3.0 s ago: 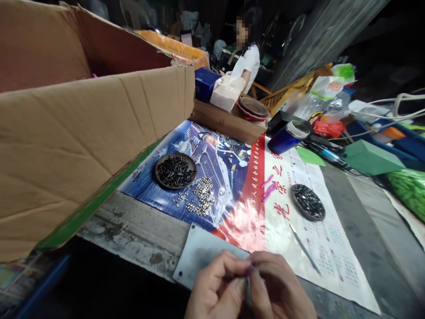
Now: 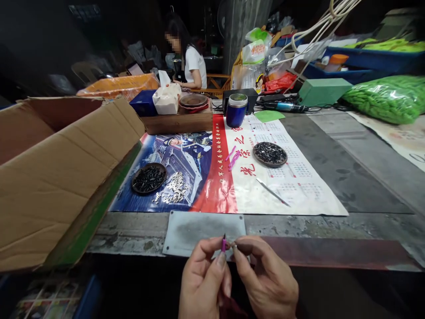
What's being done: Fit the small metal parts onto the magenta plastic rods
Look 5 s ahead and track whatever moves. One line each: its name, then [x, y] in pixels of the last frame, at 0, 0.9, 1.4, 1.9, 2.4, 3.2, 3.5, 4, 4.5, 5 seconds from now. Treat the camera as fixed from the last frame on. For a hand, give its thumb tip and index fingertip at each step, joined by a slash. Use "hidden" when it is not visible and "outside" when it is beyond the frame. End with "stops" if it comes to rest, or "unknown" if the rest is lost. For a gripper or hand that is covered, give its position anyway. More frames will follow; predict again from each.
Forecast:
magenta plastic rod: [224, 245] [233, 252] [235, 256] [229, 259] [227, 256] [230, 261] [229, 262] [227, 265] [227, 266] [208, 265]
left hand: [223, 252]/[225, 246] [233, 264]/[233, 266] [230, 275]/[237, 271] [224, 270]/[228, 260] [222, 269]/[229, 267] [225, 274]/[233, 270] [224, 275]/[230, 270] [221, 276]/[228, 272] [220, 276]/[227, 280] [199, 270]/[209, 268]
right hand: [238, 245]/[235, 245] [236, 249]/[230, 260] [243, 249]/[245, 278] [228, 268]/[227, 263] [231, 257]/[222, 260] [233, 257]/[238, 284] [227, 266]/[227, 274] [223, 268]/[227, 270] [222, 264]/[227, 283] [261, 242]/[260, 245]

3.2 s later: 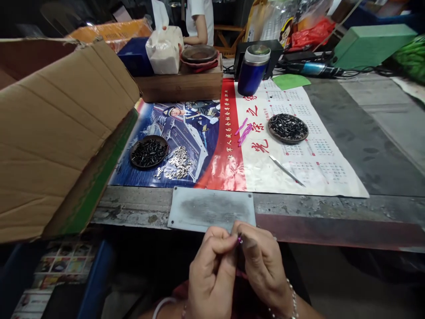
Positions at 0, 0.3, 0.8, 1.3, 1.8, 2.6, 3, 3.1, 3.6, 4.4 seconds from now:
magenta plastic rod: [240, 239] [238, 241] [237, 244] [236, 245] [214, 242] [230, 231] [236, 226] [233, 233] [233, 251] [233, 268]
left hand: [233, 251]/[243, 249] [232, 252]/[240, 249] [229, 253]/[238, 252] [228, 253]/[235, 258] [205, 246]/[215, 245] [197, 217]/[210, 218] [233, 227]/[239, 228] [232, 237]/[233, 236] [233, 264]/[233, 257] [226, 276]/[236, 269]
right hand: [245, 237]/[246, 261] [236, 245]/[235, 252] [232, 246]/[236, 248] [232, 244]/[235, 260] [275, 222]/[272, 225] [265, 263]/[268, 276] [253, 268]/[250, 278] [252, 263]/[248, 270] [236, 256]/[233, 264] [244, 264]/[237, 270]

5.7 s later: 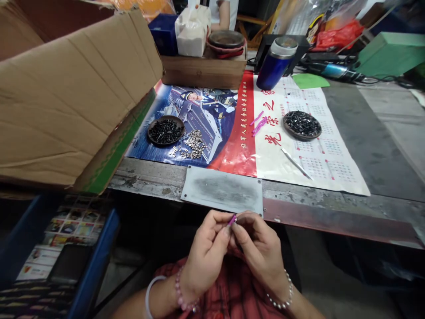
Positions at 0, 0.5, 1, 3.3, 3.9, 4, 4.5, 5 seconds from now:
magenta plastic rod: [232, 221] [232, 219] [236, 226] [174, 262] [162, 268] [164, 268] [109, 307] [129, 311]
left hand: [233, 226]/[236, 223] [228, 226]/[232, 222] [229, 231]/[235, 225] [166, 271]/[177, 260] [153, 275]/[162, 271] [154, 275]/[164, 272] [105, 316]/[117, 306] outside/[129, 314]
right hand: [235, 222]/[234, 226] [232, 217]/[233, 228] [239, 214]/[239, 235] unknown

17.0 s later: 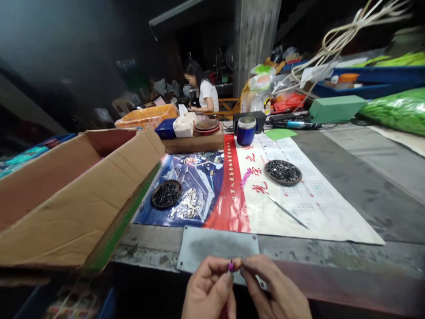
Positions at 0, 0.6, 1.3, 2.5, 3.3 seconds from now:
magenta plastic rod: [230, 266] [235, 259] [236, 257] [235, 254] [243, 259]
left hand: [234, 272]/[238, 272] [240, 262]/[239, 265] [239, 261]/[239, 261] [238, 258]/[235, 258] [246, 264]/[245, 262]
right hand: [247, 272]/[242, 269] [252, 262]/[248, 269] [252, 255]/[249, 262] [258, 259]/[254, 261] [250, 262]/[249, 262]

